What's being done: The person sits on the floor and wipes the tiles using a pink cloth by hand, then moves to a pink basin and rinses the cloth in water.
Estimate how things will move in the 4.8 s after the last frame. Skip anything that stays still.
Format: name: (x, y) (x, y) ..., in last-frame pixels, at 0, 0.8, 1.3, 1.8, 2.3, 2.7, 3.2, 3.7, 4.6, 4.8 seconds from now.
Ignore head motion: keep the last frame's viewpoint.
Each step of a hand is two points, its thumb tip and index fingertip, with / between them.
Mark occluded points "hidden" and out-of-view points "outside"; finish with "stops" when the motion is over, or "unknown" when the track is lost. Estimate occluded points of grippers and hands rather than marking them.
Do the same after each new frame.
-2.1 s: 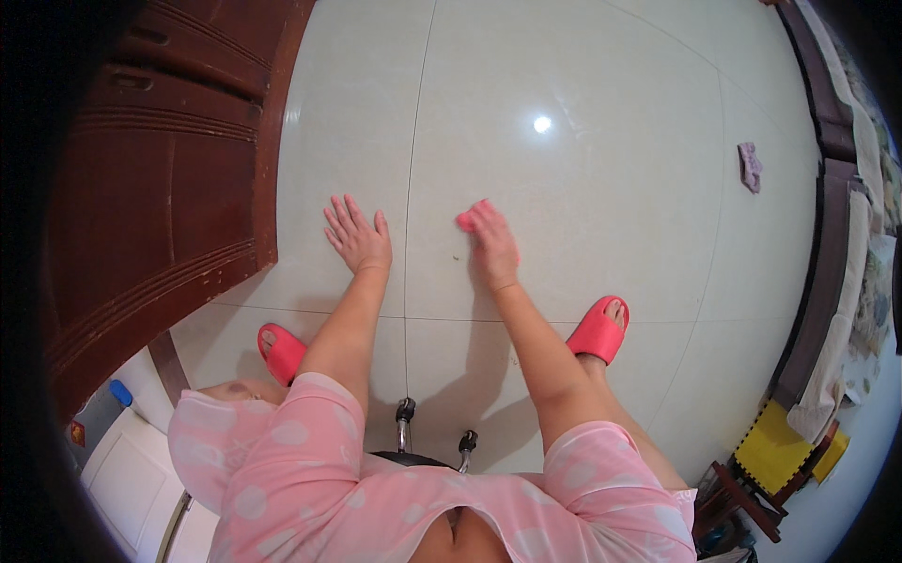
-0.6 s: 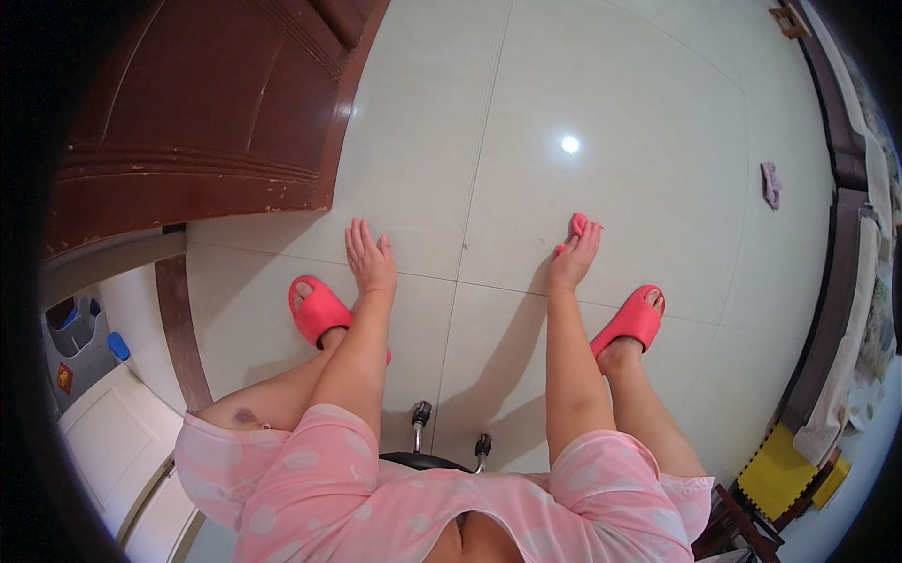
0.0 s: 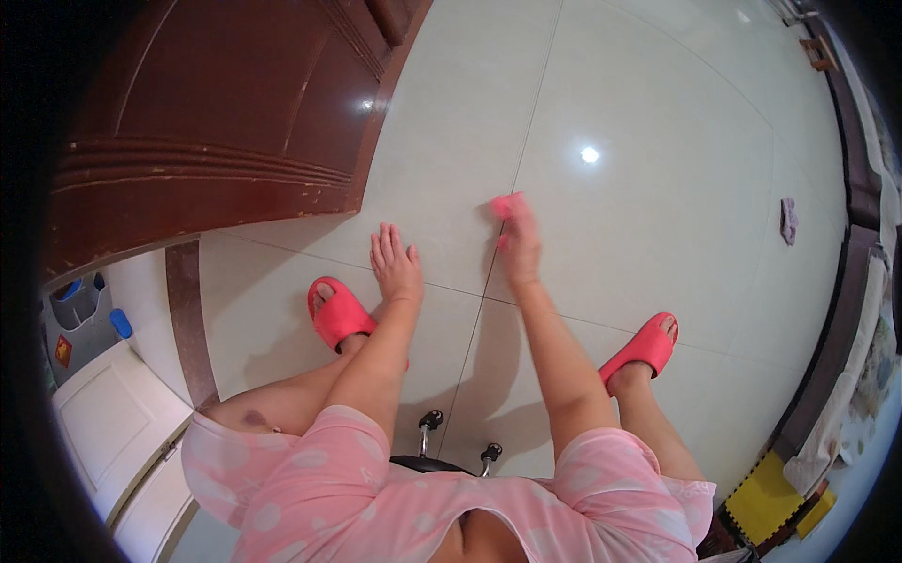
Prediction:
pink cloth: (503, 211) (448, 247) (526, 155) (418, 141) (406, 218) (439, 296) (525, 195) (462, 287) (509, 247) (453, 296)
left hand: (414, 246)/(393, 225) (420, 244)/(400, 223) (424, 249)/(400, 227) (426, 255)/(398, 233) (417, 258)/(403, 240) (403, 282)/(383, 262) (412, 275)/(385, 258) unknown
right hand: (522, 214)/(514, 200) (457, 251)/(448, 236) (525, 165)/(533, 144) (418, 154)/(412, 133) (408, 234)/(393, 222) (445, 306)/(435, 297) (528, 188)/(518, 180) (473, 296)/(456, 289) (522, 258)/(510, 238) (463, 301)/(454, 291)

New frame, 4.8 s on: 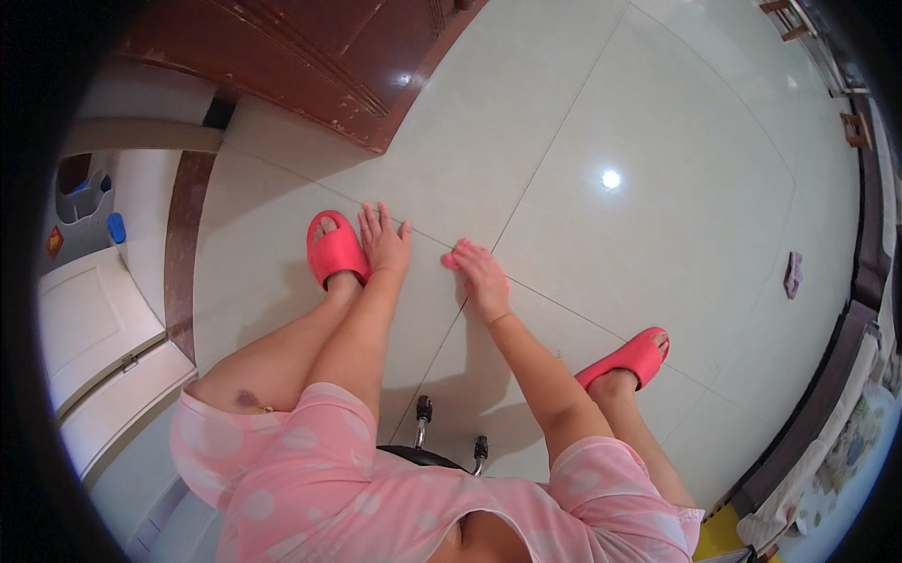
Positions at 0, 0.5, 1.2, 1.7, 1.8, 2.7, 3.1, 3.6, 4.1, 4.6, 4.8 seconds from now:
pink cloth: (458, 262) (540, 186) (491, 108) (427, 160) (419, 176) (536, 161) (483, 228) (516, 262) (674, 263) (560, 223) (524, 247)
left hand: (407, 223)/(378, 202) (414, 228)/(390, 205) (415, 234)/(395, 212) (404, 235)/(387, 213) (397, 235)/(383, 214) (406, 228)/(393, 209) (406, 228)/(390, 208) (466, 240)/(451, 215) (497, 255)/(475, 220) (468, 254)/(466, 223) (466, 250)/(466, 221)
right hand: (467, 270)/(460, 257) (543, 190)/(545, 169) (497, 122)/(497, 98) (414, 165)/(410, 148) (406, 185)/(401, 168) (537, 168)/(531, 149) (482, 240)/(475, 226) (530, 266)/(518, 253) (679, 262)/(682, 251) (560, 234)/(561, 219) (519, 254)/(520, 242)

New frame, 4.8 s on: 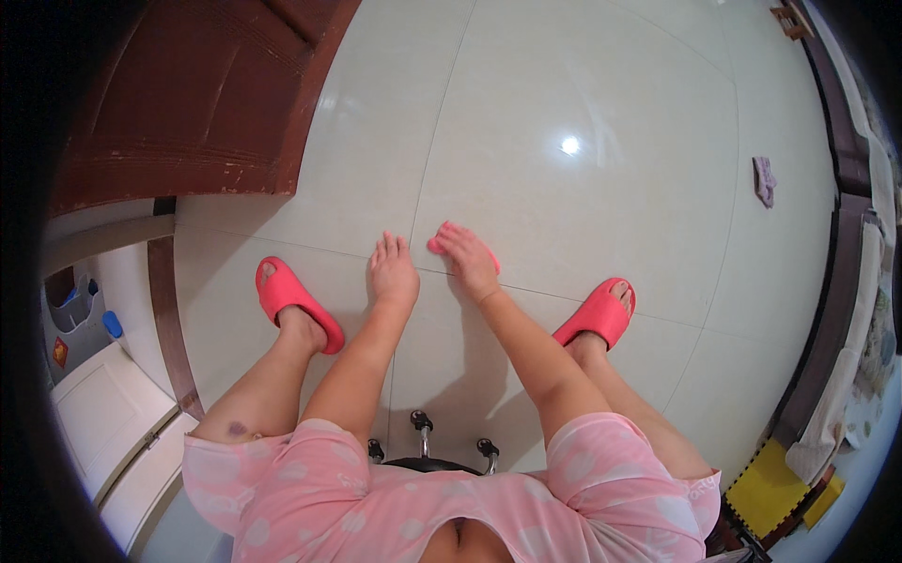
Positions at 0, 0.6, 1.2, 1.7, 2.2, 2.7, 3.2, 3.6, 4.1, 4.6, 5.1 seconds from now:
pink cloth: (448, 243) (436, 296) (475, 296) (507, 339) (563, 387) (627, 420) (630, 436) (610, 462) (615, 482) (612, 509) (600, 547)
left hand: (404, 264)/(397, 238) (406, 251)/(402, 232) (425, 277)/(415, 249) (460, 311)/(447, 265) (515, 372)/(511, 328) (609, 433)/(602, 402) (624, 436)/(622, 417) (616, 472)/(617, 448) (621, 493)/(623, 469) (613, 513)/(618, 495) (595, 554)/(605, 536)
right hand: (447, 252)/(442, 240) (442, 298)/(430, 287) (482, 283)/(472, 263) (537, 328)/(528, 298) (608, 388)/(606, 362) (658, 424)/(664, 398) (657, 450)/(665, 427) (629, 475)/(632, 451) (628, 490)/(633, 473) (628, 524)/(638, 505) outside/(632, 544)

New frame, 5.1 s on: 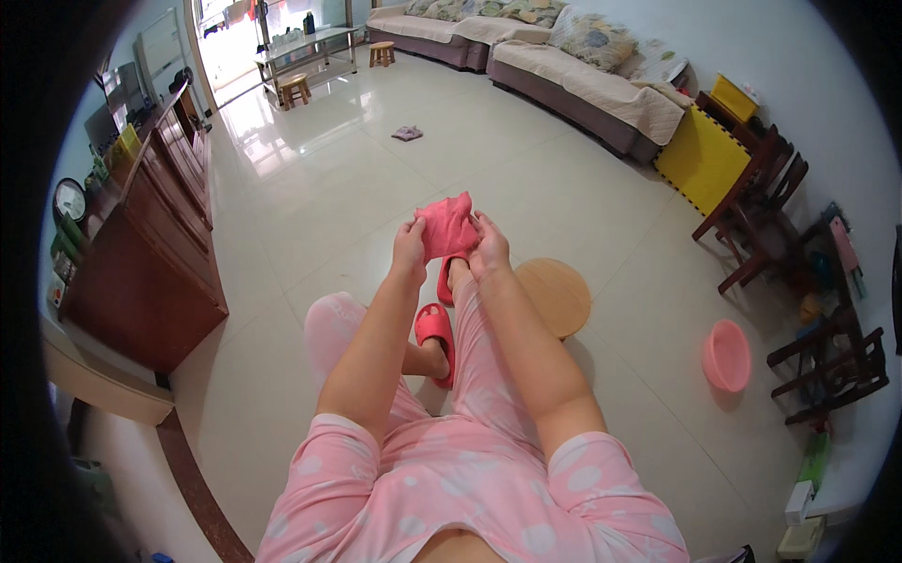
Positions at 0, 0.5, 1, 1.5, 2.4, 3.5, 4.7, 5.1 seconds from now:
pink cloth: (447, 227) (481, 233) (607, 292) (658, 351) (631, 354) (622, 360) (630, 352) (643, 365)
pink plastic basin: (727, 356) (727, 356) (727, 356) (727, 356) (727, 356) (700, 361) (652, 370) (652, 370)
left hand: (417, 217)/(423, 218) (453, 228)/(463, 220) (596, 280)/(595, 270) (657, 339)/(657, 331) (631, 348)/(629, 346) (621, 352)/(618, 351) (630, 344)/(629, 343) (643, 353)/(643, 356)
right hand: (483, 214)/(474, 209) (516, 218)/(506, 212) (631, 294)/(621, 286) (702, 359)/(699, 357) (683, 378)/(691, 373) (668, 381)/(667, 372) (639, 376)/(639, 372) (650, 367)/(648, 364)

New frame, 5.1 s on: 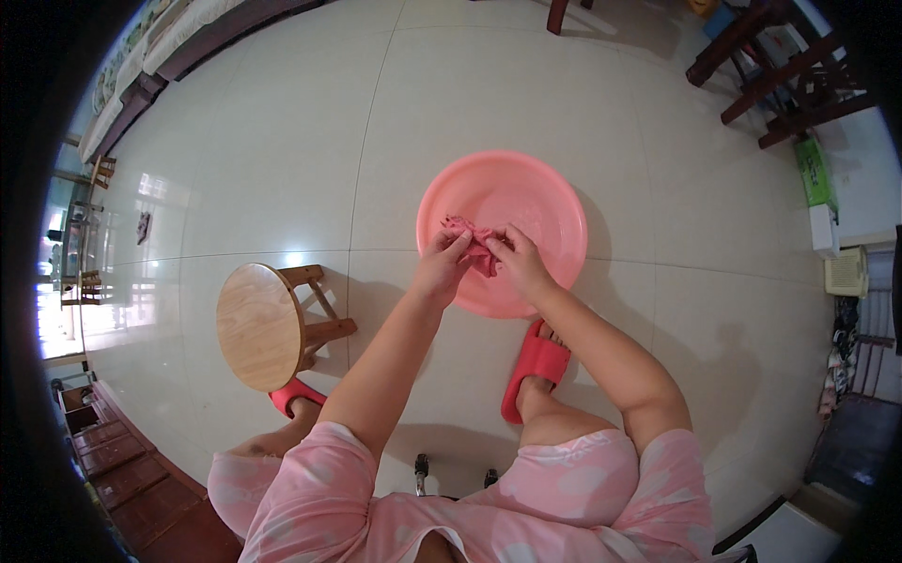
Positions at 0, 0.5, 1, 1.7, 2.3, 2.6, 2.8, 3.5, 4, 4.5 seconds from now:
pink cloth: (475, 246) (492, 224) (482, 243) (492, 262) (490, 237) (474, 241) (487, 238) (484, 239) (475, 246) (494, 228)
left hand: (461, 232)/(467, 232) (473, 260)/(460, 227) (467, 257)/(458, 230) (484, 230)/(503, 234) (473, 235)/(474, 229) (467, 224)/(483, 228) (471, 224)/(485, 232) (472, 240)/(469, 229) (473, 223)/(480, 223) (470, 223)/(468, 219)
right hand: (487, 244)/(484, 238) (539, 234)/(542, 218) (504, 259)/(496, 234) (482, 243)/(485, 236) (508, 248)/(511, 227) (464, 259)/(472, 258) (469, 254)/(482, 253) (506, 252)/(507, 229) (459, 263)/(469, 260) (510, 236)/(513, 225)

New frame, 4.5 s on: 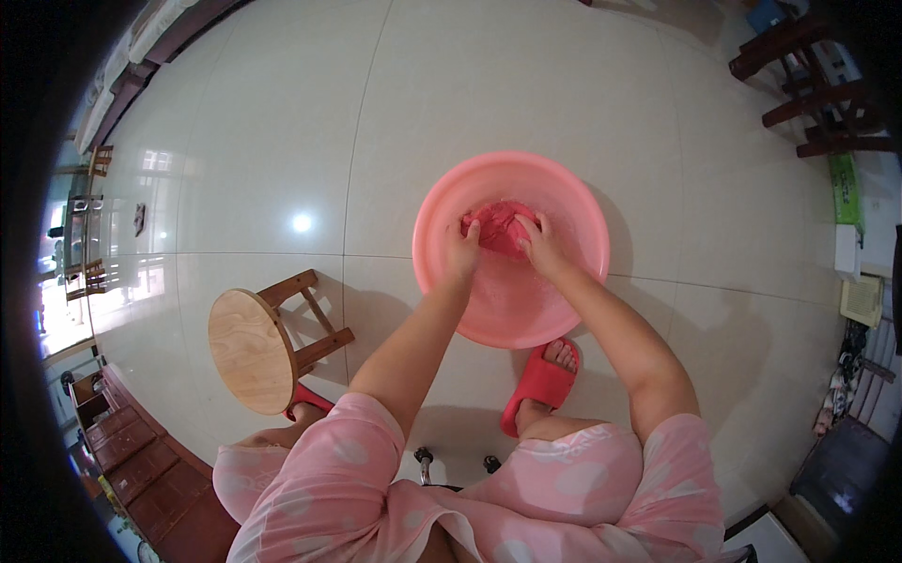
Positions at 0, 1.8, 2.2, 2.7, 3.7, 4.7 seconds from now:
pink cloth: (500, 228) (483, 241) (483, 246) (517, 248) (508, 240) (530, 236)
left hand: (473, 222)/(472, 215) (484, 270)/(487, 250) (487, 277)/(484, 255) (494, 238)/(497, 239) (454, 222)/(461, 223) (495, 236)/(494, 234)
right hand: (518, 239)/(522, 225) (521, 261)/(507, 248) (511, 258)/(512, 261) (525, 215)/(523, 214) (551, 217)/(549, 204) (522, 245)/(530, 224)

